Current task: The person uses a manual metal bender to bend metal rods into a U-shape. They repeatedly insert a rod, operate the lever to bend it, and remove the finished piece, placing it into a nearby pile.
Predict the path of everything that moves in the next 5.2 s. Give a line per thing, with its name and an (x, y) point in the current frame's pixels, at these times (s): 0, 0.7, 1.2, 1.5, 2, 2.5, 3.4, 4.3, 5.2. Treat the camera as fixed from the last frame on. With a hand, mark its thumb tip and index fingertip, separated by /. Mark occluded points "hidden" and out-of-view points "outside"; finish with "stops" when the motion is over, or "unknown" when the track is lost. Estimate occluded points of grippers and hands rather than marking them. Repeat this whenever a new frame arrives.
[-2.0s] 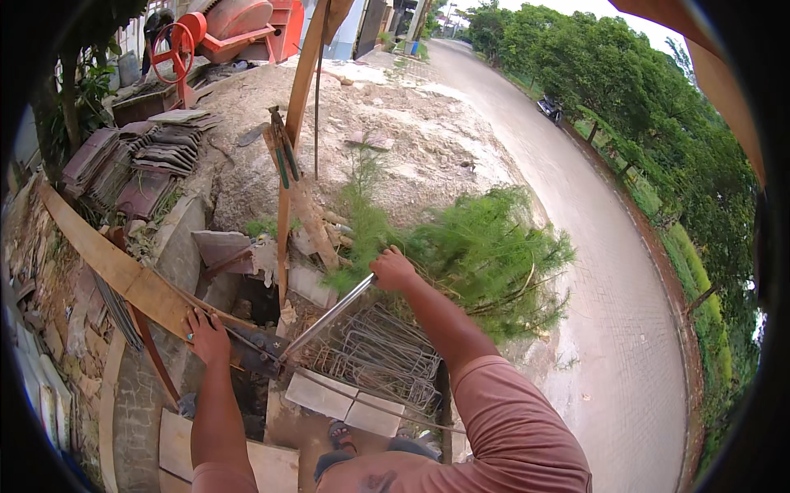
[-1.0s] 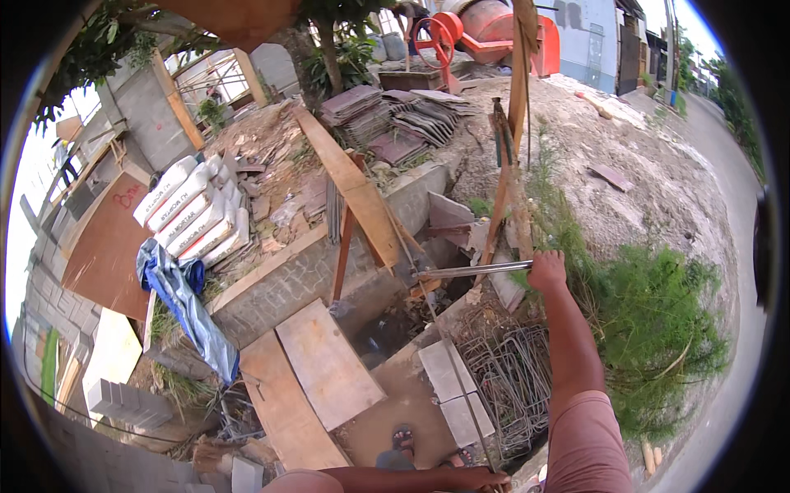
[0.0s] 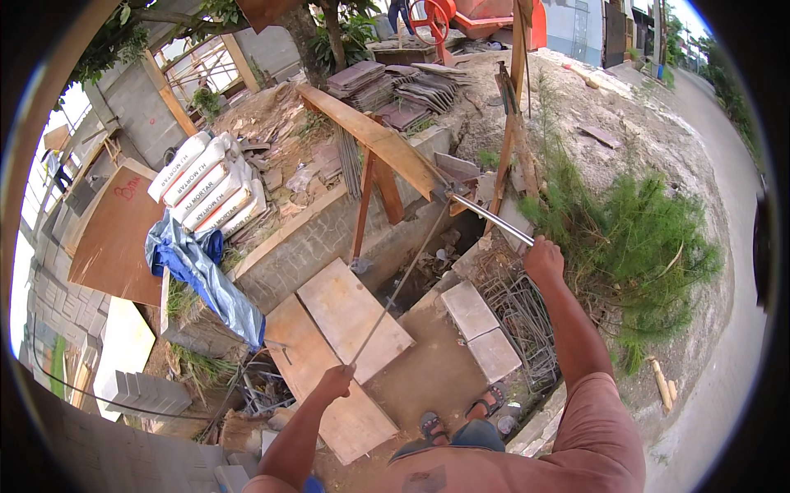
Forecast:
chrome rebar bending lever: (490, 218) (488, 224) (499, 231) (456, 240) (469, 247) (487, 257) (533, 216) (519, 228) (513, 227)
steel rebar rod: (413, 261) (414, 250) (406, 252) (390, 224) (409, 220) (415, 184) (411, 202) (416, 180) (414, 181)
left hand: (356, 369)/(352, 384) (327, 372)/(319, 384) (316, 344)/(308, 354) (284, 256)/(278, 262) (352, 260)/(347, 256) (368, 247)/(360, 252) (360, 268)/(352, 280) (357, 227)/(347, 237) (356, 224)/(348, 233)
right hand: (526, 247)/(539, 245) (524, 258)/(535, 259) (534, 270)/(539, 272) (455, 292)/(467, 298) (472, 292)/(483, 300) (491, 297)/(501, 304) (539, 263)/(547, 267) (509, 276)/(518, 283) (507, 275)/(513, 279)

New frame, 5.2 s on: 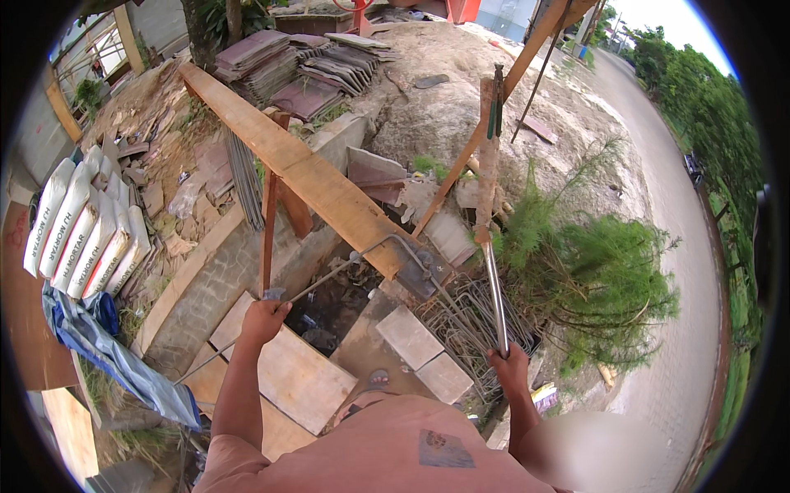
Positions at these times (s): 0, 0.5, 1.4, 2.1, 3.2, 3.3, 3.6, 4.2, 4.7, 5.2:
chrome rebar bending lever: (496, 292) (495, 292) (488, 306) (491, 276) (471, 245) (470, 249) (480, 254) (472, 300) (475, 311) (476, 320)
steel rebar rod: (373, 246) (376, 245) (378, 243) (376, 247) (407, 245) (407, 251) (411, 258) (404, 242) (398, 237) (403, 246)
left hand: (289, 305)/(279, 314) (288, 304)/(279, 313) (283, 304)/(274, 312) (281, 308)/(273, 319) (528, 417)/(523, 423) (526, 421)/(521, 427) (479, 438)/(477, 441) (338, 426)/(328, 437) (333, 433)/(328, 446) (307, 399)/(296, 410)
right hand: (493, 353)/(498, 356) (491, 353)/(497, 358) (530, 324)/(537, 320) (534, 260)/(532, 256) (508, 247)/(507, 246) (512, 243)/(511, 241) (522, 259)/(518, 257) (503, 327)/(511, 322) (510, 348)/(519, 346) (509, 372)/(515, 369)

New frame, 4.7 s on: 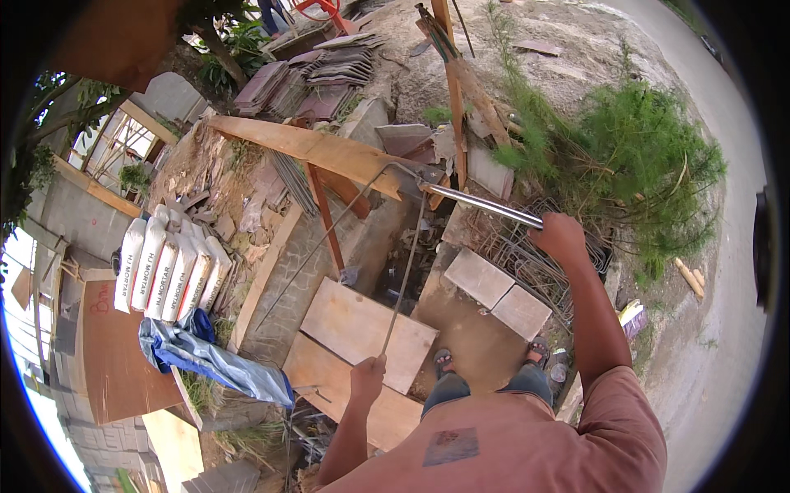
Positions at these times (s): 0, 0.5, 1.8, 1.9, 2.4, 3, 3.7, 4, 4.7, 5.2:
chrome rebar bending lever: (485, 206) (488, 213) (462, 233) (478, 232) (503, 219) (437, 208) (548, 180) (602, 209) (537, 230) (511, 209)
steel rebar rod: (397, 165) (393, 165) (391, 168) (392, 170) (383, 168) (329, 124) (356, 10) (399, 69) (388, 178) (364, 162)
left hand: (382, 355)/(382, 372) (357, 326)/(352, 341) (330, 301)/(328, 308) (341, 311)/(337, 317) (302, 298)/(304, 313) (323, 312)/(338, 324) (431, 221)/(454, 231) (238, 45)/(219, 47) (264, 79)/(283, 88) (253, 76)/(277, 82)
right hand: (535, 235)/(547, 232) (537, 258)/(545, 255) (487, 281)/(508, 290) (502, 284)/(522, 291) (531, 269)/(551, 275) (410, 300)/(414, 302) (464, 257)/(462, 255) (543, 276)/(547, 284) (511, 303)/(519, 312) (486, 279)/(496, 288)

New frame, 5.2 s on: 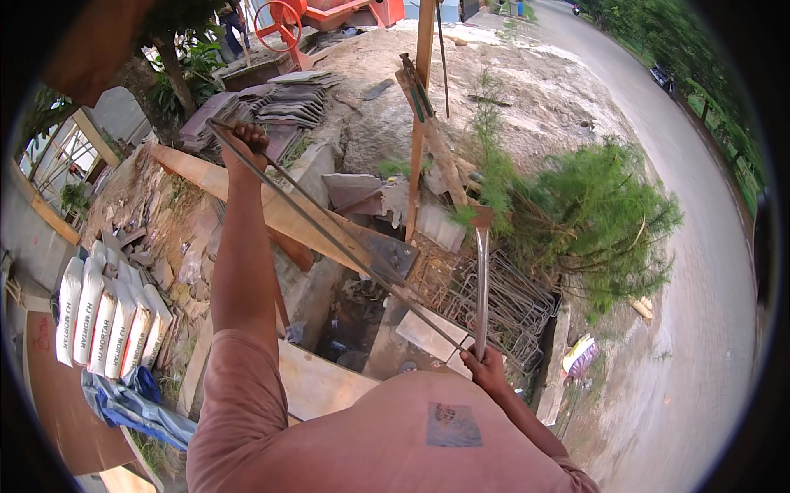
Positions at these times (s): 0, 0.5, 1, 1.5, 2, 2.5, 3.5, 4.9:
chrome rebar bending lever: (483, 283) (471, 260) (467, 244) (465, 243) (442, 238) (508, 285) (485, 253) (474, 321)
steel rebar rod: (339, 244) (339, 223) (333, 213) (347, 233) (345, 231) (361, 247) (367, 255) (362, 225)
left hand: (212, 118)/(239, 130) (228, 103)/(238, 120) (229, 169)/(229, 186) (280, 224)/(272, 225) (291, 212)/(271, 203) (292, 209)/(269, 200) (289, 205)/(265, 198) (299, 202)/(278, 192)
right hand: (461, 354)/(469, 360) (451, 311)/(457, 317) (458, 301)/(464, 304) (468, 306)/(481, 307) (444, 293)/(457, 299) (543, 279)/(552, 278) (504, 207)/(513, 204) (511, 361)/(518, 365)

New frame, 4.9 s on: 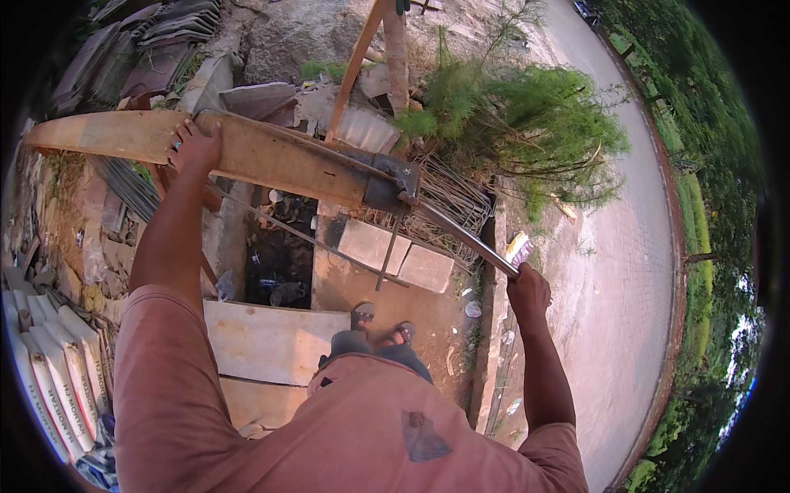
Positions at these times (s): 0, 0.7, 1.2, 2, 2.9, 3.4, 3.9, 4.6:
chrome rebar bending lever: (464, 237) (445, 252) (458, 247) (325, 249) (379, 142) (458, 107) (467, 103) (422, 141)
steel rebar rod: (302, 141) (299, 143) (297, 145) (285, 145) (259, 151) (284, 143) (268, 248) (283, 164)
right hand: (514, 274)/(520, 277) (495, 309)/(501, 312) (484, 292)/(494, 299) (394, 268)/(401, 264) (429, 204)/(433, 206) (458, 189)/(466, 199) (447, 188)/(449, 203) (433, 213)/(440, 225)

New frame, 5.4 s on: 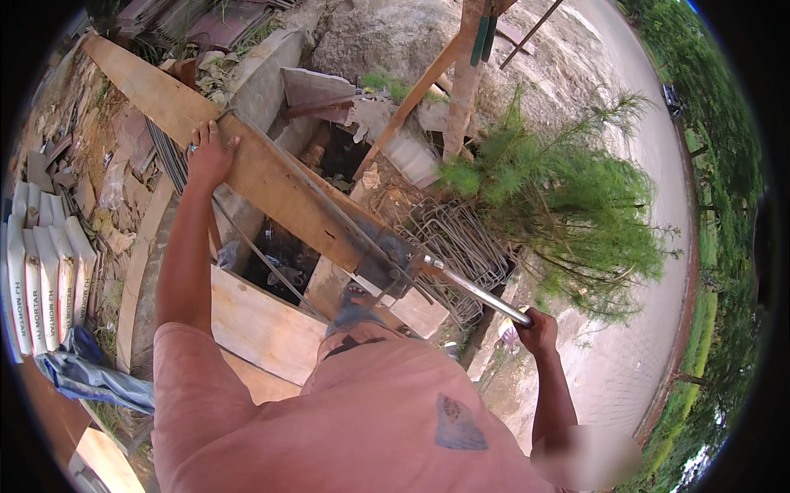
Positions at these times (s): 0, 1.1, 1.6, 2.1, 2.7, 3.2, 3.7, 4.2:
chrome rebar bending lever: (475, 291) (478, 245) (471, 243) (476, 237) (477, 235) (468, 274) (469, 298) (469, 309)
steel rebar rod: (323, 197) hidden hidden (320, 174) (320, 171) (327, 169) (331, 170) (335, 171)
right hand: (514, 321)/(523, 321) (526, 208)/(532, 204) (518, 210)/(517, 206) (529, 201)/(529, 197) (531, 203)/(531, 200) (521, 293)/(525, 293) (522, 334)/(528, 342) (506, 356)/(518, 362)

